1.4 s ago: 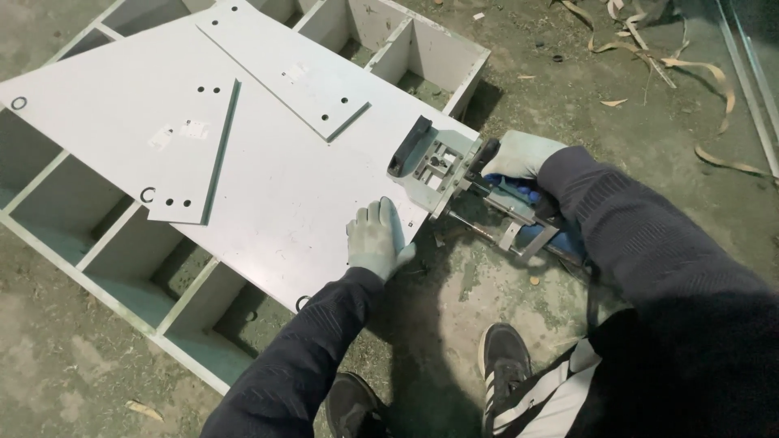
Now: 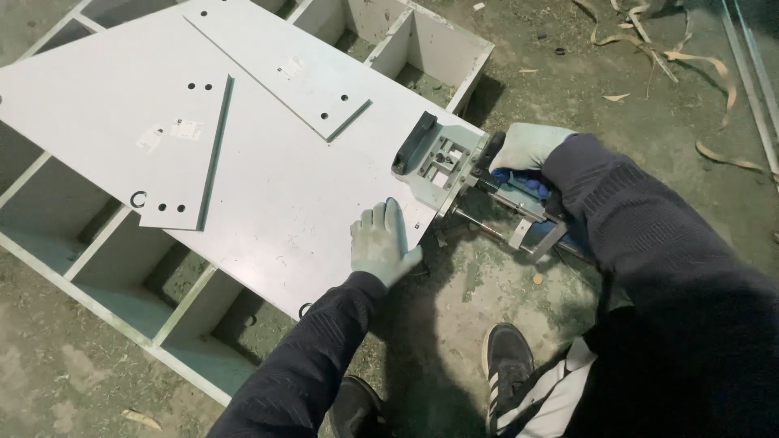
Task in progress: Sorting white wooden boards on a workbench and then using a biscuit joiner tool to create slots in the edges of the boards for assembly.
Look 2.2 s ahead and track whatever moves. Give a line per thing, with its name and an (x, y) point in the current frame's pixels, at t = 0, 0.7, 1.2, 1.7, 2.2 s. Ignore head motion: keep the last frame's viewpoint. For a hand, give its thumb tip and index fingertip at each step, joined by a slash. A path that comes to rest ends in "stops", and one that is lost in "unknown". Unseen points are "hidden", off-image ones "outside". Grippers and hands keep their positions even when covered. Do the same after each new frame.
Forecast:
left hand: (417, 255)/(391, 203) (449, 133)/(412, 134) (425, 139)/(409, 143) (428, 139)/(413, 143) (430, 137)/(415, 146)

